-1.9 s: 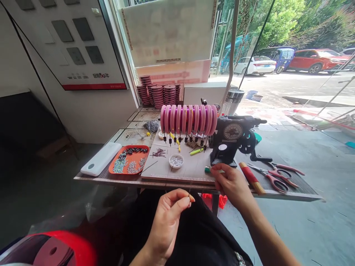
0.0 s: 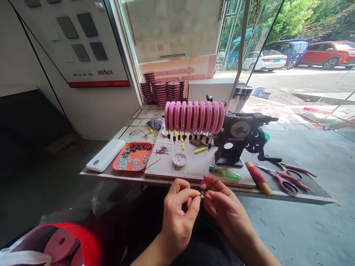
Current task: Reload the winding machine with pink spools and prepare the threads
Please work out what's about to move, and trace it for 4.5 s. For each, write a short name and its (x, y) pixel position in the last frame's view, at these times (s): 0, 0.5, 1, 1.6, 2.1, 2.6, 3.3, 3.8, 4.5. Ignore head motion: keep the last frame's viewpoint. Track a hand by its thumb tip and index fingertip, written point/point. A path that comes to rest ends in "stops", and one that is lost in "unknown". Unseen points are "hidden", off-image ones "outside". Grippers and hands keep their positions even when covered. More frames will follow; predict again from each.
thin thread with small yellow bead: (202, 196) (198, 195) (201, 192) (201, 198) (185, 192) (195, 195) (210, 199) (208, 208) hidden
left hand: (199, 197)/(205, 200) (196, 195)/(195, 195) (194, 196)/(201, 195) (200, 197)/(202, 202) (195, 192)/(197, 199) (188, 191)/(194, 189) (213, 201)/(211, 204) (209, 199)/(211, 206) (186, 190)/(191, 190)
right hand: (209, 191)/(205, 177) (205, 188)/(201, 173) (204, 191)/(197, 173) (206, 198)/(202, 188) (191, 190)/(190, 196) (183, 172)/(184, 174) (221, 217)/(210, 213) (214, 219)/(210, 232) (182, 176)/(180, 180)

